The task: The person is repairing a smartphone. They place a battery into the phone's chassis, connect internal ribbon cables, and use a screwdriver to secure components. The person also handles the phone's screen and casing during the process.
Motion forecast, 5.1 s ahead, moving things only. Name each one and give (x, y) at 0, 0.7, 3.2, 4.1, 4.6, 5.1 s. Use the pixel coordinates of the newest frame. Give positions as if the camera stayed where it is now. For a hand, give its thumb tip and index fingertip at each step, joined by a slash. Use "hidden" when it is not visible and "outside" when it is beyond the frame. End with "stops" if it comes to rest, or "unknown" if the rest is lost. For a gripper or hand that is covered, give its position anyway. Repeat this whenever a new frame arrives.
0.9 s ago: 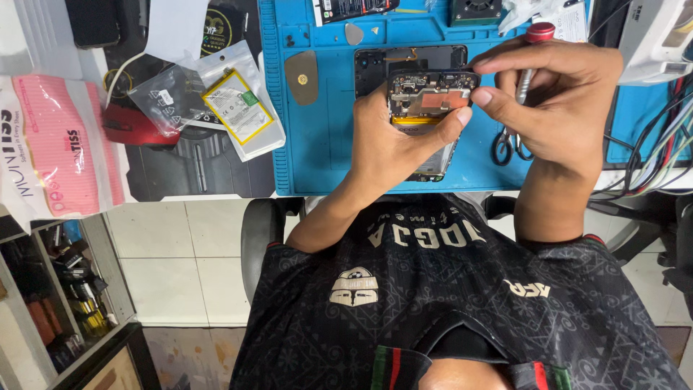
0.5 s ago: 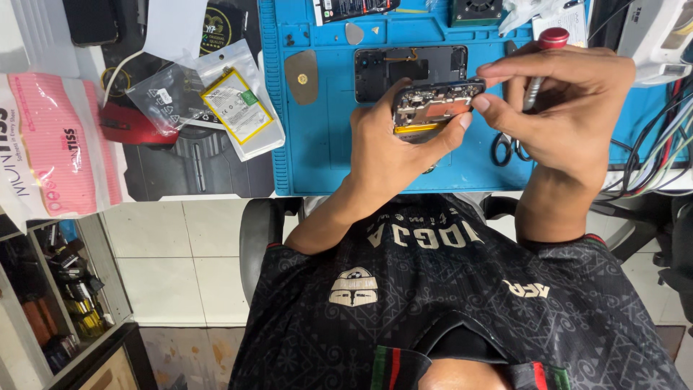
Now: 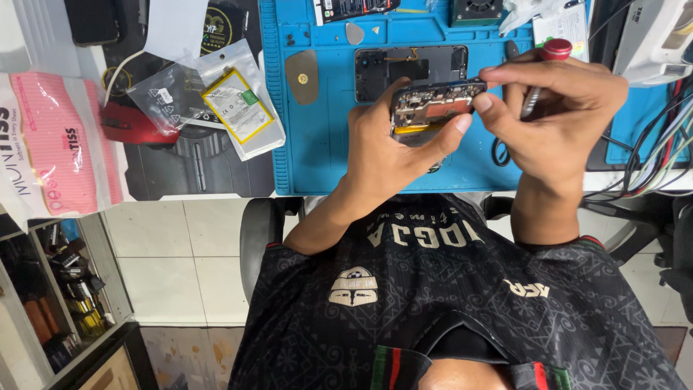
opened smartphone chassis with battery: (435, 112) (423, 121) (419, 141) (423, 131) (425, 137) (426, 139)
silver screwdriver with red cap: (534, 95) (518, 114) (500, 95) (510, 111) (512, 116) (515, 119)
left hand: (466, 120)/(448, 98) (456, 117)/(430, 123) unknown
right hand: (478, 90)/(491, 71) (464, 109)/(477, 85) (464, 99)/(463, 86) (462, 106)/(468, 95) (471, 112)/(473, 101) (468, 117)/(471, 101)

